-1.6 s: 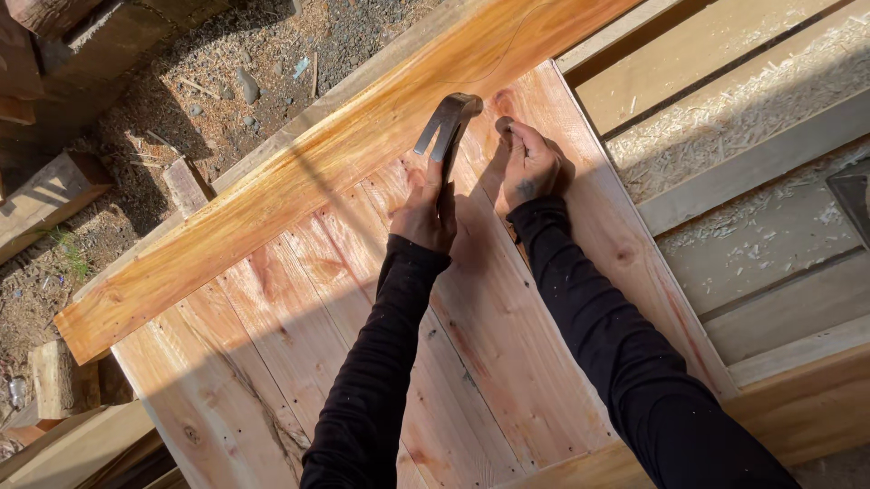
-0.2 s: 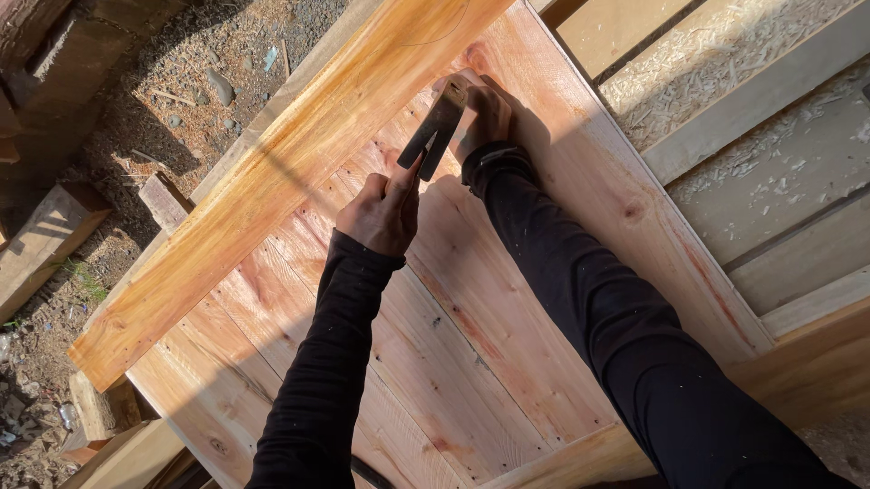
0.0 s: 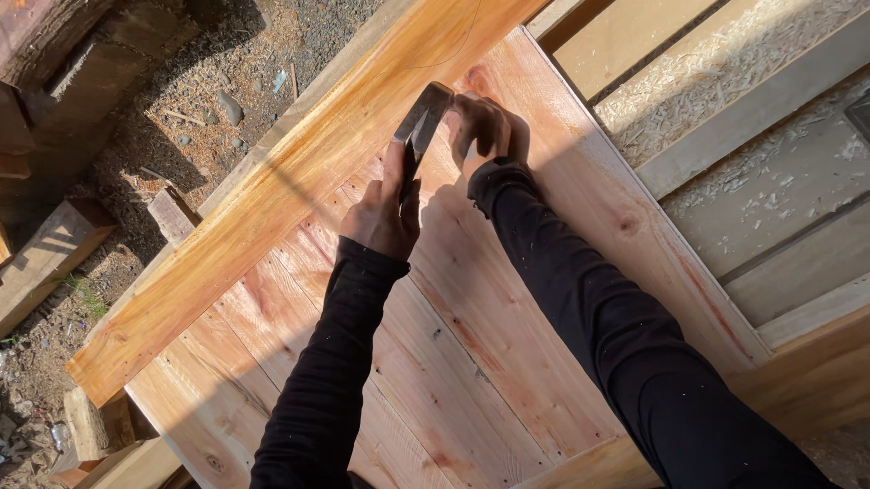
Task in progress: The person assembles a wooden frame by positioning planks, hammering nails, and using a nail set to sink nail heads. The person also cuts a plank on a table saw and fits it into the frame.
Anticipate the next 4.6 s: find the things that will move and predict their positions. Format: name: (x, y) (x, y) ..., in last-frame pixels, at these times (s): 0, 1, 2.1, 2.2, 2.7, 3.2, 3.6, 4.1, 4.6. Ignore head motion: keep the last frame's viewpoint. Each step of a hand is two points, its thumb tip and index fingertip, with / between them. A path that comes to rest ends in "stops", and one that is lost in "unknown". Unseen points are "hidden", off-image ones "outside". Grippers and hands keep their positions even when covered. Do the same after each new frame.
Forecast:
claw hammer: (419, 136) (421, 117) (398, 124) (410, 126) (466, 77) (505, 60) (513, 43) (529, 89) (499, 28)
handful of small nails: hidden (578, 225) (576, 155) hidden hidden hidden hidden hidden hidden
left hand: (417, 189)/(399, 143) (419, 175)/(396, 169) (413, 169)/(399, 167) (416, 176)/(396, 177) (470, 133)/(442, 137) (488, 113)/(459, 114) (505, 98)/(474, 99) (511, 101)/(492, 82) (488, 96)/(464, 95)
right hand: (456, 111)/(456, 107) (588, 189)/(558, 193) (557, 147)/(558, 131) (555, 109)/(553, 97) (532, 42)/(531, 31) (542, 49)/(538, 41) (538, 42)/(542, 30) (590, 26)/(573, 17) (592, 27)/(590, 7)

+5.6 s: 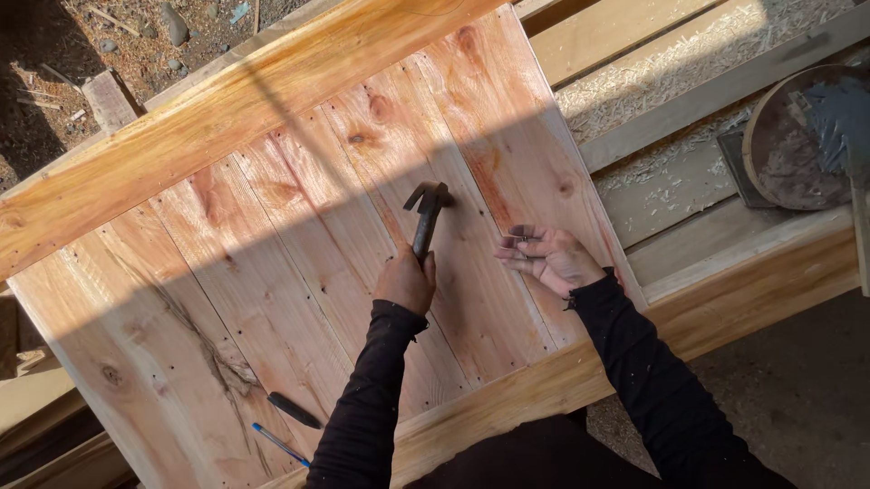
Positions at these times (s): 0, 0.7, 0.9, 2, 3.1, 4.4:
claw hammer: (427, 217) (424, 219) (423, 218) (409, 66) (455, 46) (459, 36)
handful of small nails: (523, 244) (515, 276) (505, 255) hidden hidden hidden
left hand: (431, 251)/(414, 259) (428, 255)/(409, 266) (427, 255)/(409, 264) (416, 112)/(398, 115) (435, 88)/(416, 81) (436, 81)/(416, 70)
right hand: (524, 242)/(513, 232) (513, 270)/(506, 268) (508, 247)/(499, 245) (463, 39)/(461, 35) (474, 42)/(477, 28) (525, 19)/outside

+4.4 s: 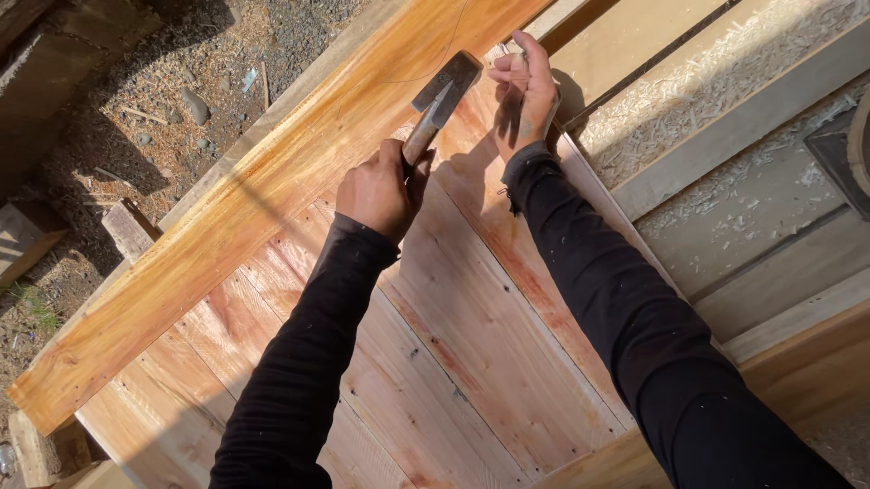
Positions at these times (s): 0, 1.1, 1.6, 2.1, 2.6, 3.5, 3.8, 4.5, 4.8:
claw hammer: (438, 106) (415, 233) (461, 339) (576, 311) (549, 313) (576, 314) (576, 319) (511, 331) (508, 347)
handful of small nails: hidden (568, 228) (579, 287) hidden hidden hidden hidden hidden hidden
left hand: (422, 163)/(396, 156) (429, 269)/(410, 274) (477, 403)/(442, 341) (542, 384)/(546, 321) (524, 374)/(531, 310) (550, 375)/(555, 310) (551, 372)/(561, 306) (499, 377)/(495, 336) (502, 381)/(485, 346)
right hand: (519, 53)/(517, 29) (554, 218)/(555, 214) (570, 286)/(569, 283) (543, 277)/(546, 273) (541, 280)/(543, 277) (665, 172)/(622, 209) (674, 168)/(630, 207) (655, 186)/(628, 218) (667, 187)/(629, 217)

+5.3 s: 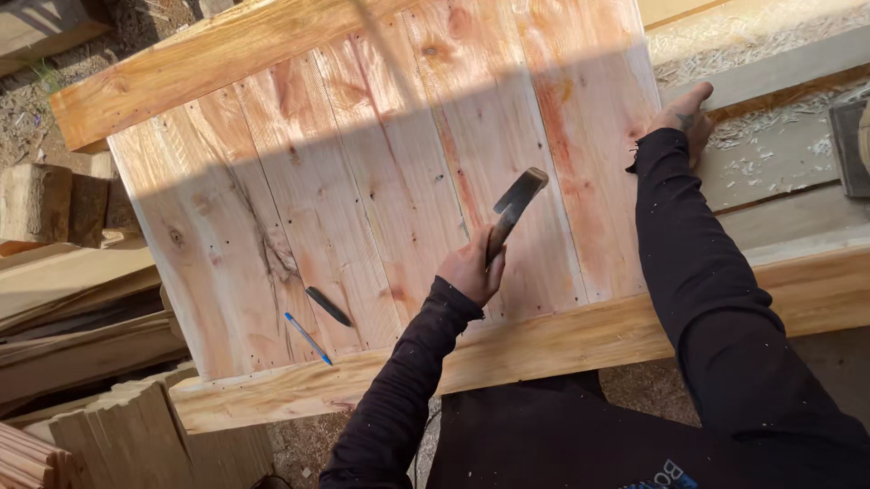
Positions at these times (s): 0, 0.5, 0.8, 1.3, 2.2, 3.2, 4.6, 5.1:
claw hammer: (513, 211) outside outside outside outside hidden (588, 155) (708, 64)
left hand: (498, 260)/(486, 240) outside outside outside outside outside (573, 207)/(563, 148) (658, 127)/(691, 65)
right hand: (712, 85)/(675, 118) (400, 217)/(394, 204) (206, 478)/(201, 475) outside outside outside (666, 117)/(666, 114) (650, 103)/(653, 98)

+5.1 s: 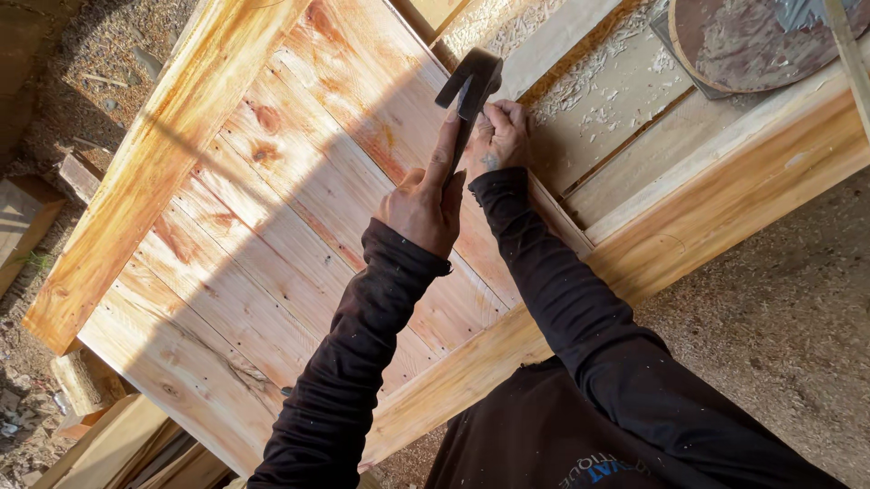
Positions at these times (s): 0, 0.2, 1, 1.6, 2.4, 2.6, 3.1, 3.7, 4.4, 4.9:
claw hammer: (466, 106) (480, 100) (497, 95) (478, 98) (445, 91) (462, 104) (448, 139) (415, 390) (377, 472) (441, 373)
dark metal nail set: (303, 392) (303, 392) (303, 392) (303, 392) (303, 392) (303, 392) (303, 392) (303, 392) (370, 344) (503, 283)
left hand: (459, 178)/(446, 120) (467, 164)/(472, 103) (475, 177)/(463, 114) (472, 174)/(468, 112) (449, 173)/(429, 123) (461, 176)/(448, 115) (446, 189)/(428, 149) (417, 407)/(409, 400) (392, 472)/(387, 472) (464, 403)/(445, 385)
right hand: (482, 111)/(483, 105) (485, 107)/(483, 100) (548, 67)/(509, 108) (548, 66)/(512, 96) (535, 60)/(506, 108) (538, 58)/(511, 98) (535, 56)/(510, 100) (478, 122)/(486, 119) (381, 353)/(384, 347) (514, 283)/(504, 282)

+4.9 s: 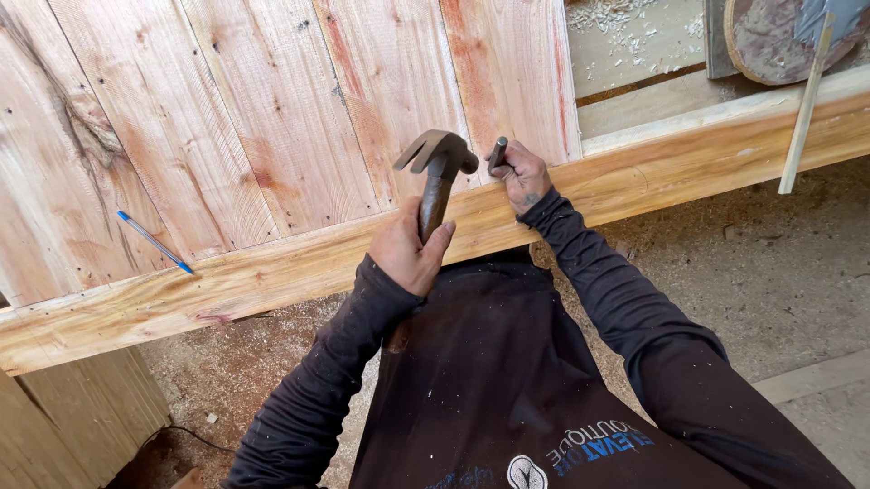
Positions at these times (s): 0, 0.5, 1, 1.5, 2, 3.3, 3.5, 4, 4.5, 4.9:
claw hammer: (436, 179) (504, 155) (496, 161) (469, 177) (542, 120) (648, 130) (665, 74) (441, 138) outside outside
dark metal nail set: (498, 153) (500, 161) (503, 173) (556, 127) (543, 147) (594, 138) (596, 123) (596, 102) outside outside
left hand: (452, 219)/(430, 200) (508, 208)/(485, 176) (500, 198)/(475, 170) (480, 231)/(460, 208) (564, 200)/(547, 162) (640, 180)/(626, 152) (637, 164)/(617, 141) (458, 174)/(442, 180) outside outside
right hand: (500, 166)/(494, 158) (497, 167)/(492, 158) (507, 160)/(497, 159) (538, 143)/(534, 142) (538, 152)/(533, 145) (581, 142)/(580, 141) (585, 135)/(583, 128) (578, 103)/(584, 96) outside outside

